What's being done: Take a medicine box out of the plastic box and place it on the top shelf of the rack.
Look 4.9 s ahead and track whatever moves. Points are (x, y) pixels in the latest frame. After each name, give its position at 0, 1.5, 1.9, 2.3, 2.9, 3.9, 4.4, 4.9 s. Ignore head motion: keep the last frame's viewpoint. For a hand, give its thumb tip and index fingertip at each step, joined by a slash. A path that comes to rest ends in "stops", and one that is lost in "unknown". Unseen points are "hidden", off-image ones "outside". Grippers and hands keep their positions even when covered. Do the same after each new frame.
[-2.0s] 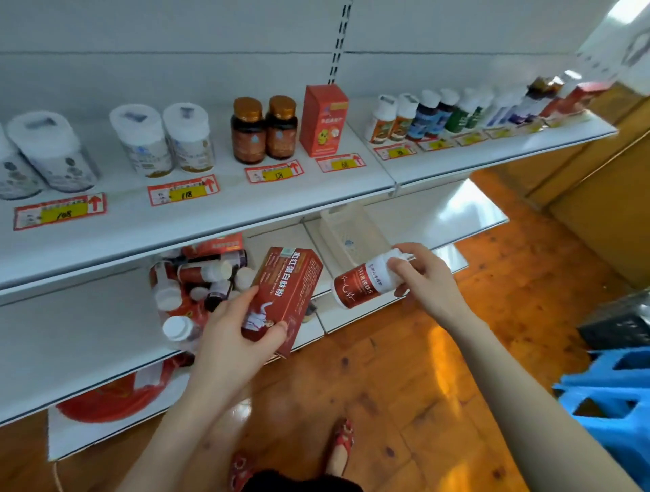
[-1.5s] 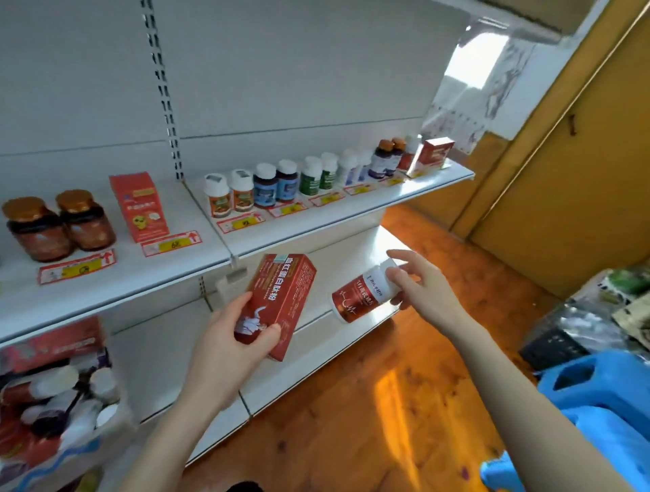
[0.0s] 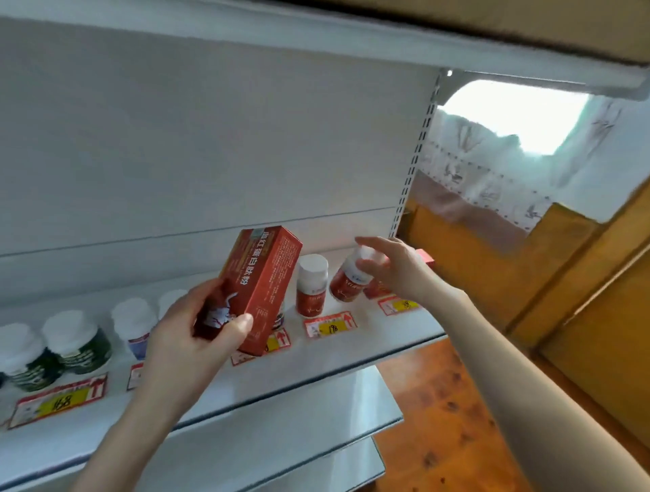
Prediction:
long red medicine box: (254, 287) (330, 296) (332, 295) (412, 231) (434, 223) (395, 247) (395, 248) (398, 253)
left hand: (245, 323)/(238, 277) (306, 291)/(276, 257) (276, 261)/(279, 257) (361, 224)/(358, 216) (391, 229)/(377, 216) (407, 341)/(391, 342) (402, 344)/(388, 340) (414, 342)/(402, 335)
right hand: (357, 255)/(354, 230) (315, 243)/(303, 228) (358, 257)/(340, 249) (441, 223)/(423, 218) (450, 208)/(444, 206) (414, 243)/(407, 240) (414, 242)/(407, 241) (405, 236)/(396, 233)

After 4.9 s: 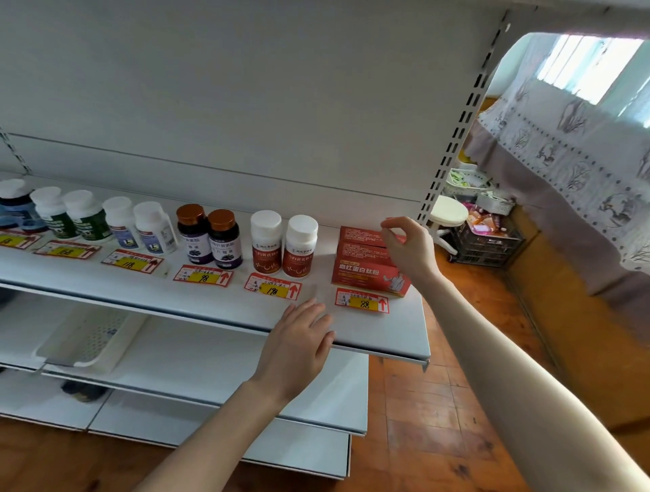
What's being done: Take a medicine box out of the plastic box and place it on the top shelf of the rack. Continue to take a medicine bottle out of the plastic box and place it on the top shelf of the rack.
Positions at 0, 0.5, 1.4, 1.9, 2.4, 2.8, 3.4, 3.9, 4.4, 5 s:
left hand: (330, 336)/(328, 326) (65, 371)/(83, 357) outside outside outside outside outside outside outside outside
right hand: (386, 227)/(381, 221) (95, 222)/(94, 217) outside outside outside outside outside outside outside outside

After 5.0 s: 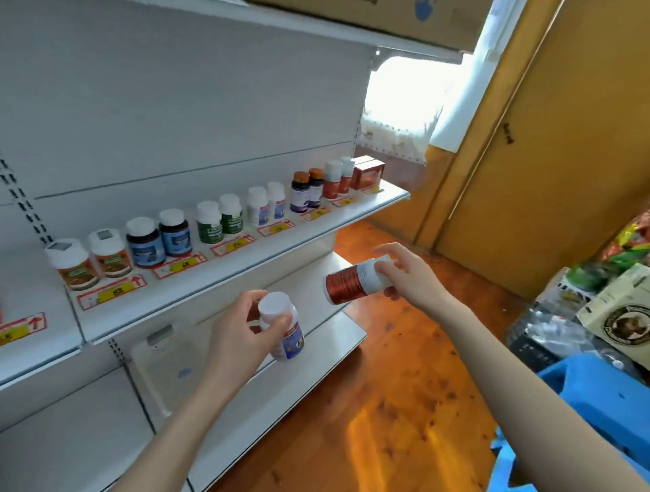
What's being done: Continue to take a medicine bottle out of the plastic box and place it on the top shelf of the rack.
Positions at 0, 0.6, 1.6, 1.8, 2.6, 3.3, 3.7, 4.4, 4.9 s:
red and white medicine bottle: (360, 280) (388, 196) (327, 138) (321, 155) (326, 162) stops
white bottle with blue label: (280, 326) (339, 220) (327, 155) (321, 158) (315, 149) (302, 148) (272, 141) (244, 187) (242, 187)
left hand: (291, 313)/(276, 297) (348, 209)/(335, 200) (323, 152)/(320, 141) (320, 155)/(311, 145) (306, 134)/(293, 133) (296, 148)/(283, 130) (270, 178)/(250, 169) (284, 241)/(277, 252) (283, 238)/(278, 246)
right hand: (378, 262)/(370, 254) (393, 186)/(401, 188) (328, 130)/(318, 121) (319, 147)/(306, 143) (321, 136)/(315, 135) (294, 125)/(282, 123) (261, 127)/(255, 121) (238, 187)/(230, 182) (229, 171)/(223, 172)

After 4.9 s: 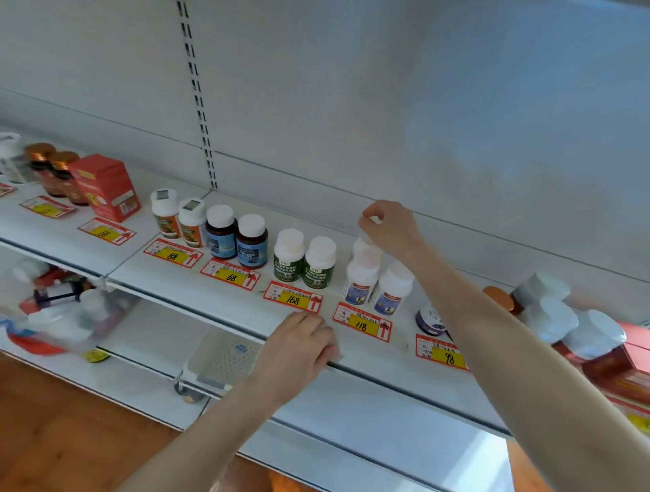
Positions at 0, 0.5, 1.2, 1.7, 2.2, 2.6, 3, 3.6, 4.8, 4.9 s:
purple bottle with orange cap: (58, 294) (58, 294) (58, 294) (58, 294) (60, 299) (33, 275) (18, 302) outside outside outside
red and white medicine bottle: hidden hidden (43, 264) (43, 264) (43, 264) (43, 264) (45, 262) (0, 268) (68, 339) (109, 345)
left hand: (336, 347)/(327, 349) (112, 343)/(122, 342) outside outside outside outside (26, 288)/(21, 267) outside (1, 360)/(61, 299) (34, 370)/(105, 307)
right hand: (363, 215)/(362, 213) (81, 189)/(87, 182) outside (11, 285)/(23, 277) (64, 301)/(66, 291) (14, 284)/(44, 275) (10, 298)/(24, 307) outside/(0, 310) outside/(97, 480) outside/(175, 481)

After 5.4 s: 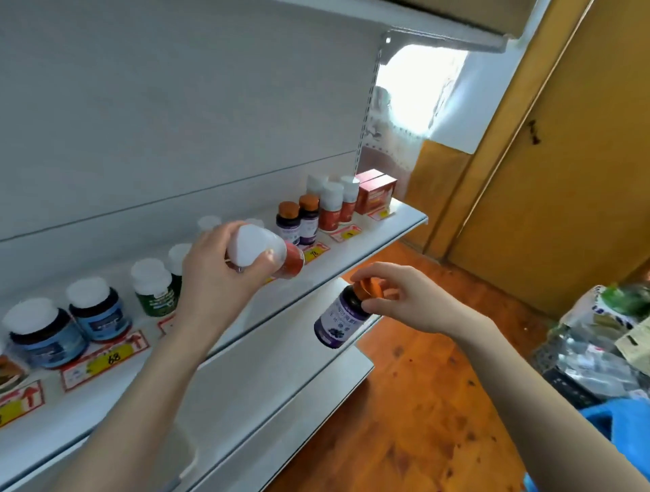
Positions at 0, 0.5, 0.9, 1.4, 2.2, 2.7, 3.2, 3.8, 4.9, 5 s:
purple bottle with orange cap: (346, 313) (319, 176) (279, 179) (273, 202) (277, 199) (277, 199) (277, 199) (277, 199) (277, 199) hidden
red and white medicine bottle: (266, 252) (245, 183) (254, 197) (260, 210) (260, 208) (294, 207) (355, 171) (351, 151) (339, 175) (339, 175)
left hand: (276, 253)/(258, 225) (239, 174)/(224, 160) (254, 182)/(222, 177) (258, 199)/(228, 196) (224, 182)/(213, 193) (290, 213)/(261, 171) (344, 185)/(319, 155) (373, 270)/(367, 262) (348, 262)/(338, 275) (324, 288)/(314, 300)
right hand: (360, 299)/(346, 278) (335, 168)/(330, 149) (273, 160)/(259, 159) (269, 196)/(254, 200) (276, 223)/(257, 206) (302, 203)/(285, 205) (344, 150)/(334, 144) (337, 134)/(331, 129) (280, 166)/(270, 172) (249, 183)/(238, 189)

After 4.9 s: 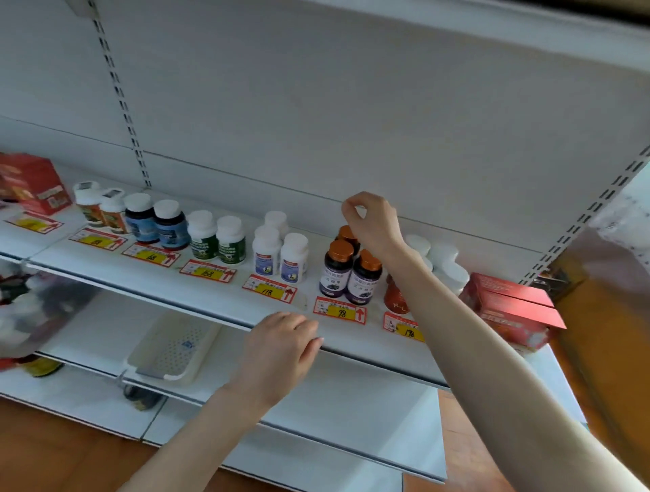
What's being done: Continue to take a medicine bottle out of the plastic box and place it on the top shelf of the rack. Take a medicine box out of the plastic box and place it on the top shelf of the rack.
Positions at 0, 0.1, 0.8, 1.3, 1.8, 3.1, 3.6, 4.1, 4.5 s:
long red medicine box: hidden hidden (30, 258) (30, 258) (30, 258) (24, 253) (13, 284) (6, 293) outside
small red box with yellow cartoon: hidden hidden outside outside outside outside outside (1, 314) outside
left hand: (320, 340)/(311, 346) (261, 336)/(253, 340) outside outside outside outside outside outside/(5, 294) outside
right hand: (347, 200)/(342, 202) (293, 195)/(289, 198) outside outside outside (19, 268)/(48, 244) outside/(41, 278) outside/(33, 291) outside/(21, 286)

